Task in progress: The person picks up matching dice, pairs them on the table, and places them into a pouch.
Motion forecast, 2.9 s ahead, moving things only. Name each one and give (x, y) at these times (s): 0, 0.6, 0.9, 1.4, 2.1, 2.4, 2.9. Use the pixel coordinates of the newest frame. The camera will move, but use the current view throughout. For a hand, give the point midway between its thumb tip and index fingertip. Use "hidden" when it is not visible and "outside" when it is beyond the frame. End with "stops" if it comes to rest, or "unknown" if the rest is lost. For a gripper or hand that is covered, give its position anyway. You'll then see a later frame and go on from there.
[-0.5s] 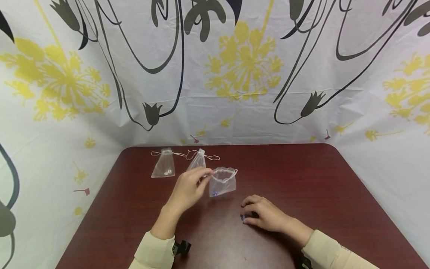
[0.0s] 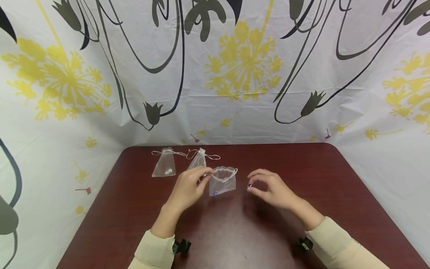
small blue die: (249, 186) (246, 167) (235, 168) (222, 195) (221, 191) (221, 188) (222, 187)
left hand: (217, 175) (219, 176) (224, 176) (222, 176) (217, 171) (210, 166) (203, 165)
right hand: (253, 189) (248, 170) (238, 170) (240, 165) (245, 175) (250, 170) (262, 169)

